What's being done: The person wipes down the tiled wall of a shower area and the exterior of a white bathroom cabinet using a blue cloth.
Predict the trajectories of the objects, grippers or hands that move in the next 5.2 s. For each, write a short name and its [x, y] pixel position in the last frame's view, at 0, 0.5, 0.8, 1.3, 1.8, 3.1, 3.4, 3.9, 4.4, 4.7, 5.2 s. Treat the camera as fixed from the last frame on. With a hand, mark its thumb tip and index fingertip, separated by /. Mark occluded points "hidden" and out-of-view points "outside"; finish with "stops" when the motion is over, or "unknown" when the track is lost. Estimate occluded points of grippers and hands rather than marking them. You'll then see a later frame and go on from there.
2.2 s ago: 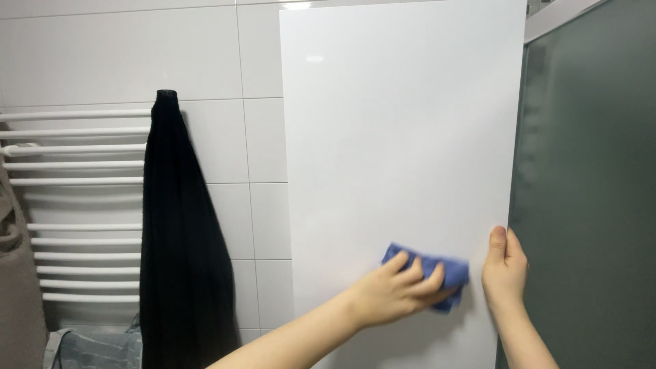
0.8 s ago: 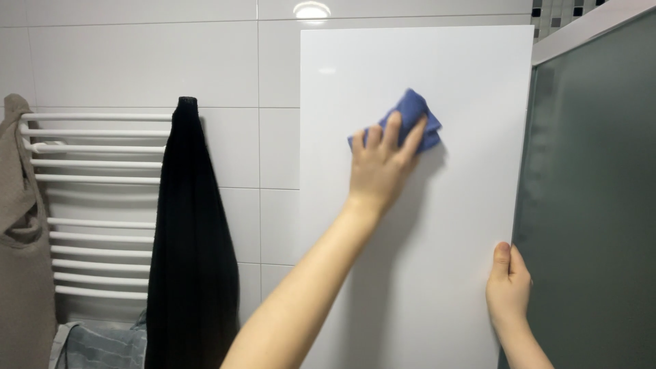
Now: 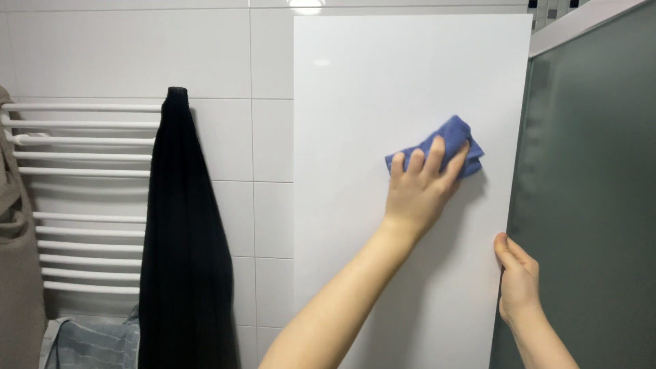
blue cloth: [443, 150] [394, 360] [355, 120] [333, 358] [322, 210] [334, 336] [375, 69] [372, 360] [477, 103] [476, 331] [364, 297]
left hand: [451, 172]/[463, 153] [383, 365]/[396, 364] [364, 152]/[375, 129] [320, 368]/[340, 362] [330, 227]/[336, 215] [325, 343]/[338, 341] [381, 109]/[390, 74] outside/[377, 364] [484, 132]/[499, 106] [479, 349]/[493, 339] [363, 308]/[388, 307]
right hand: [498, 235]/[483, 237] [492, 237]/[478, 242] [492, 235]/[479, 236] [487, 235]/[476, 242] [488, 234]/[481, 255] [486, 237]/[478, 236] [492, 239]/[486, 234] [489, 239]/[480, 235] [513, 239]/[484, 236] [524, 242]/[487, 237] [488, 257]/[478, 247]

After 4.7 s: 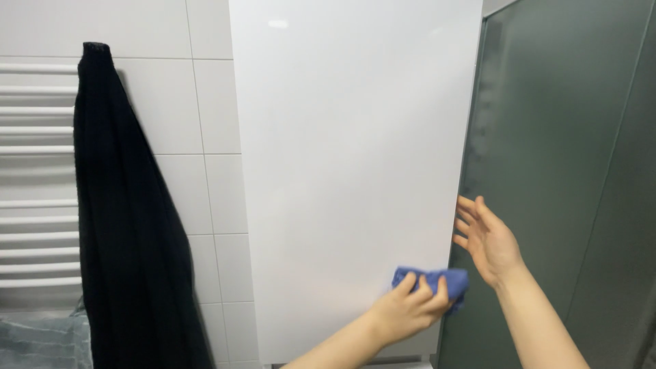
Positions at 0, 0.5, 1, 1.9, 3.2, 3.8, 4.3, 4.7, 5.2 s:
blue cloth: [433, 286] [325, 264] [378, 267] [338, 251] [443, 152] outside [357, 243] [362, 27] [316, 164]
left hand: [435, 302]/[447, 292] [324, 275]/[349, 271] [382, 278]/[394, 266] [337, 254]/[361, 248] [449, 165]/[468, 158] [401, 24]/outside [352, 251]/[371, 249] [372, 66]/[379, 34] [310, 179]/[324, 172]
right hand: [477, 198]/[444, 195] [445, 214]/[436, 206] [444, 213]/[435, 205] [440, 213]/[427, 222] [466, 219]/[440, 211] [454, 218]/[444, 211] [450, 219]/[438, 212] [454, 217]/[450, 216] [456, 219]/[445, 215]

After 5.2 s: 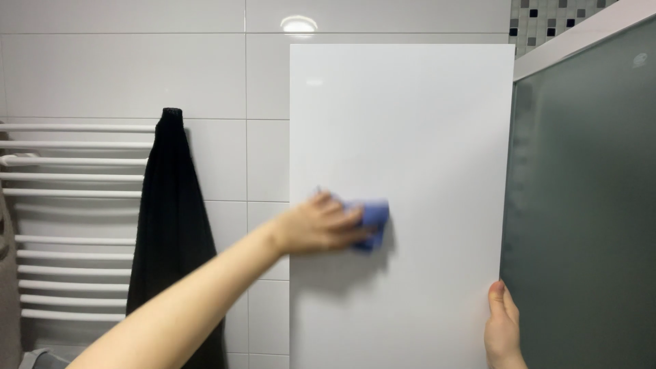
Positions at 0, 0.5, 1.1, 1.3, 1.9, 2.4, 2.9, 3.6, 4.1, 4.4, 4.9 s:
blue cloth: [359, 220] [381, 310] [328, 51] [351, 179] [357, 277] [400, 311] [422, 197] [429, 348] [480, 327] outside [391, 205]
left hand: [352, 234]/[366, 228] [373, 320]/[391, 311] [335, 81]/[341, 48] [354, 195]/[365, 176] [352, 284]/[376, 285] [402, 324]/[420, 316] [415, 210]/[437, 205] [423, 359]/[433, 354] [488, 342]/[504, 326] outside [403, 237]/[408, 214]
right hand: [501, 281]/[488, 275] [501, 280]/[487, 276] [500, 278]/[488, 277] [501, 277]/[485, 273] [499, 280]/[483, 272] [497, 278]/[488, 271] [495, 279]/[491, 276] [495, 283]/[491, 278] [528, 282]/[492, 278] [491, 281]/[470, 277] [476, 275]/[473, 267]

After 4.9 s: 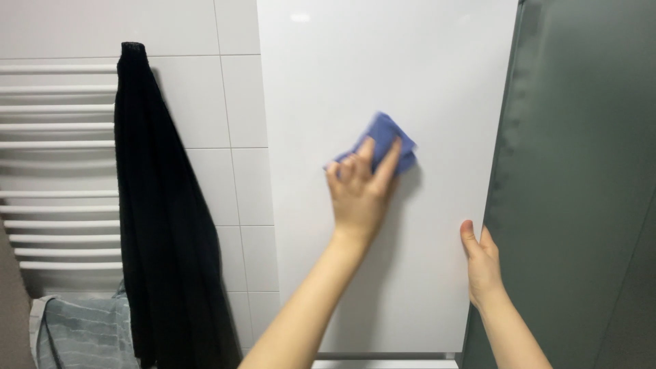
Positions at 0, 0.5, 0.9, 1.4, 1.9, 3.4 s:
blue cloth: [381, 147] [331, 277] [394, 224] [300, 201] [343, 314] [415, 181]
left hand: [394, 180]/[399, 155] [330, 288]/[347, 283] [391, 236]/[407, 227] [299, 215]/[314, 211] [335, 320]/[359, 318] [417, 190]/[432, 178]

